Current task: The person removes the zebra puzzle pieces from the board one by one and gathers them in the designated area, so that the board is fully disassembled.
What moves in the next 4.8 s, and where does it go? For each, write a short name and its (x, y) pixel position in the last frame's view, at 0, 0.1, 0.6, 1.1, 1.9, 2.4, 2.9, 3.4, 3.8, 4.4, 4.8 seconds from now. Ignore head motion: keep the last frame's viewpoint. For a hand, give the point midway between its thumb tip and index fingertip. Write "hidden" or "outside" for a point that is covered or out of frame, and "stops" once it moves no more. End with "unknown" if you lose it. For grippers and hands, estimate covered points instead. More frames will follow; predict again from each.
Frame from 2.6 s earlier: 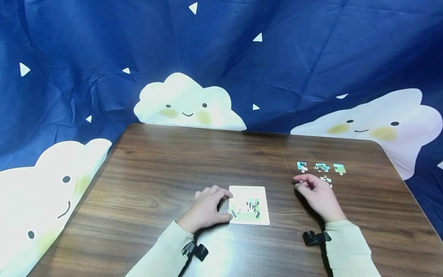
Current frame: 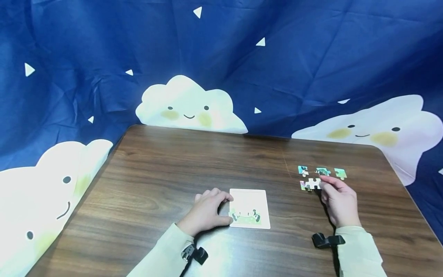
zebra rump puzzle piece: (314, 184) (319, 185) (344, 185) (346, 187) stops
right hand: (323, 179) (329, 179) (353, 180) (357, 182) (355, 183) (354, 183) (356, 184) (311, 177) (261, 197) (244, 218) (248, 217)

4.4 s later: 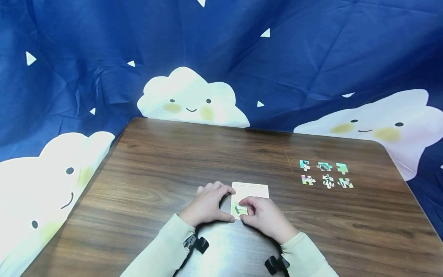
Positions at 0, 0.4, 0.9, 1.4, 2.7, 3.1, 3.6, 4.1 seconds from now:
green corner puzzle piece with front hoof: (238, 210) (244, 208) (269, 201) (301, 195) hidden (311, 197) stops
right hand: (246, 211) (250, 210) (278, 202) (309, 196) (289, 199) (266, 207) (253, 213) (254, 212)

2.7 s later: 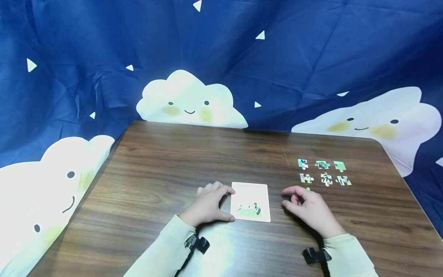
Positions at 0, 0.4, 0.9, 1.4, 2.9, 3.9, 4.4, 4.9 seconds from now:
green grass edge puzzle piece: (247, 212) (247, 212) (246, 211) (245, 211) (283, 202) (326, 196) stops
right hand: (288, 197) (265, 206) (252, 212) (254, 211) (297, 202) (339, 196) (343, 195) (338, 196)

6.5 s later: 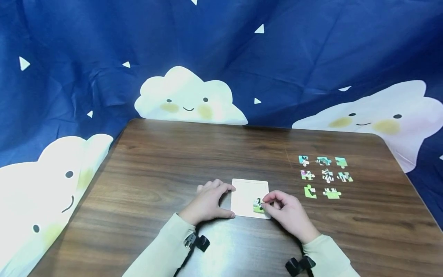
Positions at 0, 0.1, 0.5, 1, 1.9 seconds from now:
green corner puzzle piece with hind leg: (258, 205) (264, 204) (299, 197) (334, 195) hidden
right hand: (269, 203) (273, 200) (308, 192) (344, 188) unknown

